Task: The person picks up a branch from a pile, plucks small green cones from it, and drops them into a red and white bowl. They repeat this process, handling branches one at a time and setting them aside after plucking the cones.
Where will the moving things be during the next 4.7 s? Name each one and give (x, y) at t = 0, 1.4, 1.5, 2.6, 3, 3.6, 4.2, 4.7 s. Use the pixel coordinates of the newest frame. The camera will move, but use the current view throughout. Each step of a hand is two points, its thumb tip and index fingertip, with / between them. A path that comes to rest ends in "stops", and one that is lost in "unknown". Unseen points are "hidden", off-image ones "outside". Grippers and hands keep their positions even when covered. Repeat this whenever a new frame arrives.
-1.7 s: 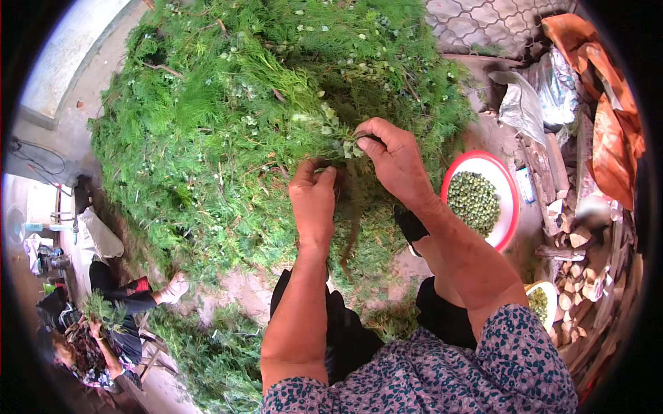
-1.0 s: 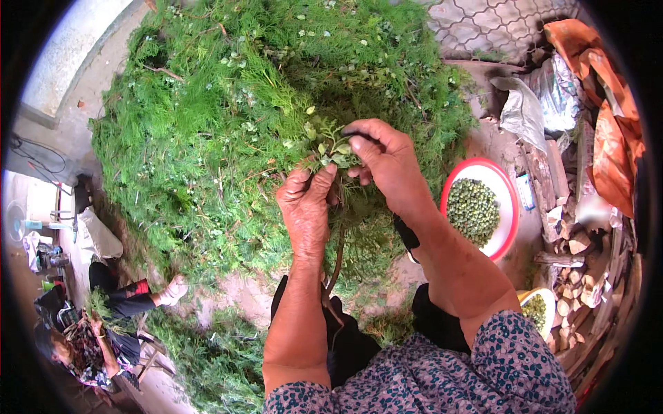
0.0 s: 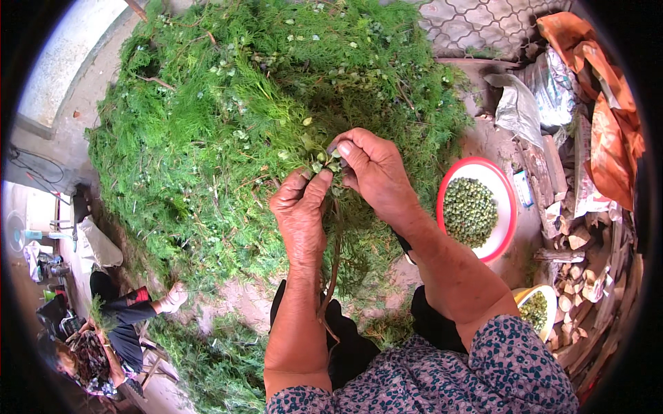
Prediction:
left hand: (327, 174)/(320, 183) (337, 178)/(331, 192) (336, 179)/(328, 195) (313, 169)/(310, 167) (337, 171)/(324, 158) (327, 171)/(314, 162) (298, 168)/(300, 175) (327, 175)/(323, 164)
right hand: (341, 148)/(335, 152) (342, 166)/(335, 153) (338, 166)/(335, 156) (372, 130)/(364, 124) (354, 154)/(347, 148) (359, 151)/(352, 143) (377, 138)/(371, 138) (350, 158)/(343, 155)

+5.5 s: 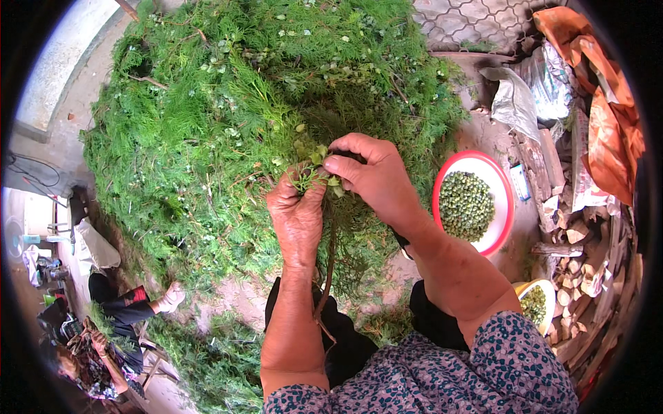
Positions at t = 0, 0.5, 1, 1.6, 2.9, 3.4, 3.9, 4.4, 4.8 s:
cypress branch with green cones: (323, 176) (324, 178) (321, 180) (323, 185) (327, 182) (327, 181) (326, 181) (325, 186) (337, 180)
handful of small green cones: hidden (348, 158) (346, 171) (344, 184) hidden hidden (355, 165) (389, 162) (409, 161)
left hand: (323, 172)/(318, 161) (318, 175)/(315, 165) (325, 179)/(322, 169) (320, 181)/(310, 173) (306, 169)/(303, 163) (321, 173)/(321, 172) (310, 166)/(309, 166) (316, 169)/(310, 180) (305, 165)/(294, 179)
right hand: (330, 163)/(331, 155) (343, 155)/(337, 149) (325, 171)/(325, 168) (332, 158)/(328, 165) (342, 147)/(334, 147) (332, 161)/(331, 164) (348, 142)/(340, 139) (330, 169)/(329, 173) (401, 138)/(399, 138)

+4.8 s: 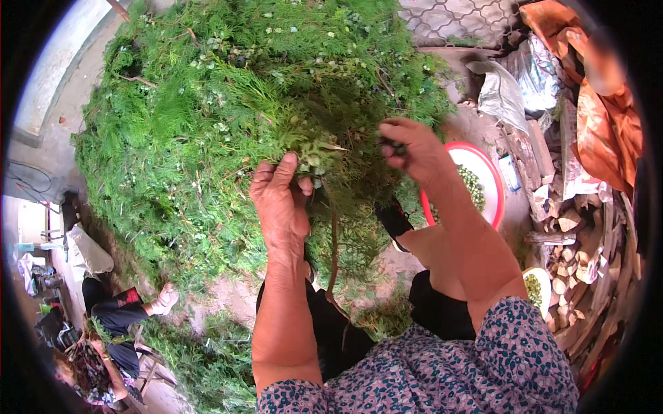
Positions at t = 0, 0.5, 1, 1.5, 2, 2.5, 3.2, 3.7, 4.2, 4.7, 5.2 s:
left hand: (290, 154)/(279, 167) (288, 153)/(279, 158) (293, 150)/(282, 156) (293, 154)/(283, 152) (307, 154)/(299, 148) (321, 165)/(320, 154) (301, 156)/(296, 150) (290, 154)/(286, 149) (316, 154)/(308, 145) (281, 150)/(273, 148) (269, 153)/(272, 150)
right hand: (384, 126)/(382, 127) (485, 164)/(483, 164) (507, 177)/(509, 176) (503, 173)/(506, 177) (367, 143)/(362, 144) (327, 148)/(327, 150) (321, 169)/(322, 164) (332, 150)/(326, 153) (327, 160)/(325, 151) (326, 185)/(324, 168) (323, 167)/(317, 161)

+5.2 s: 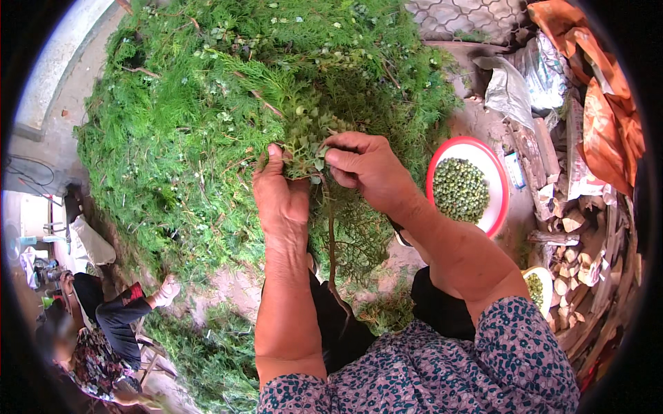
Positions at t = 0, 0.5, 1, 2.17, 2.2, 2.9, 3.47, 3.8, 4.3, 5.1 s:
cypress branch with green cones: (318, 166) (321, 162) (323, 165) (314, 164) (314, 164) (309, 165) (320, 164) (306, 166) (314, 168) (302, 169)
handful of small green cones: hidden hidden (355, 134) hidden hidden (365, 175) (356, 190) (367, 181) hidden hidden
left hand: (273, 143)/(276, 140) (306, 143)/(298, 136) (299, 143)/(282, 138) (248, 151)/(263, 162) (248, 151)/(263, 163) (233, 154)/(251, 168) (246, 149)/(263, 161) (228, 155)/(244, 157) (235, 153)/(253, 158) (223, 156)/(237, 159)
right hand: (328, 158)/(322, 152) (338, 142)/(335, 137) (357, 122)/(347, 115) (332, 152)/(331, 150) (329, 156)/(330, 152) (347, 151)/(344, 152) (336, 158)/(332, 158) (352, 149)/(348, 154) (325, 172)/(321, 175) (332, 184)/(324, 168)

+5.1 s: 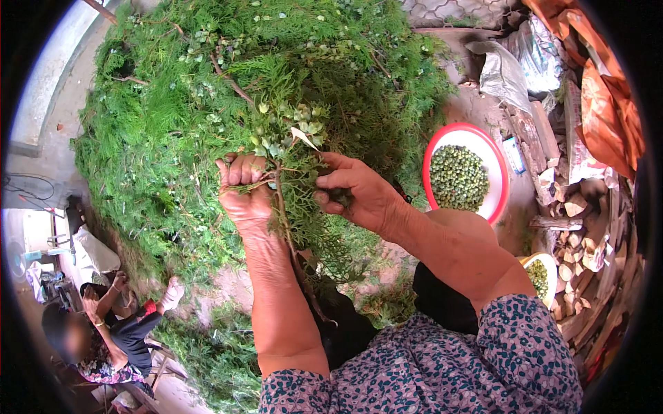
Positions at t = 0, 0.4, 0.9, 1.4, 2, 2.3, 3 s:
cypress branch with green cones: (290, 166) (289, 166) (289, 169) (314, 174) (339, 233) (354, 310) (348, 295)
left hand: (213, 158)/(226, 160) (214, 158)/(228, 159) (214, 157)/(228, 160) (238, 156)/(252, 159) (210, 194)/(236, 200) (215, 285)/(236, 290) (235, 266)/(264, 272)
right hand: (321, 179)/(313, 163) (317, 178)/(307, 162) (313, 186)/(306, 179) (339, 188)/(343, 172) (374, 249)/(364, 241) (384, 322)/(378, 310) (408, 305)/(397, 299)

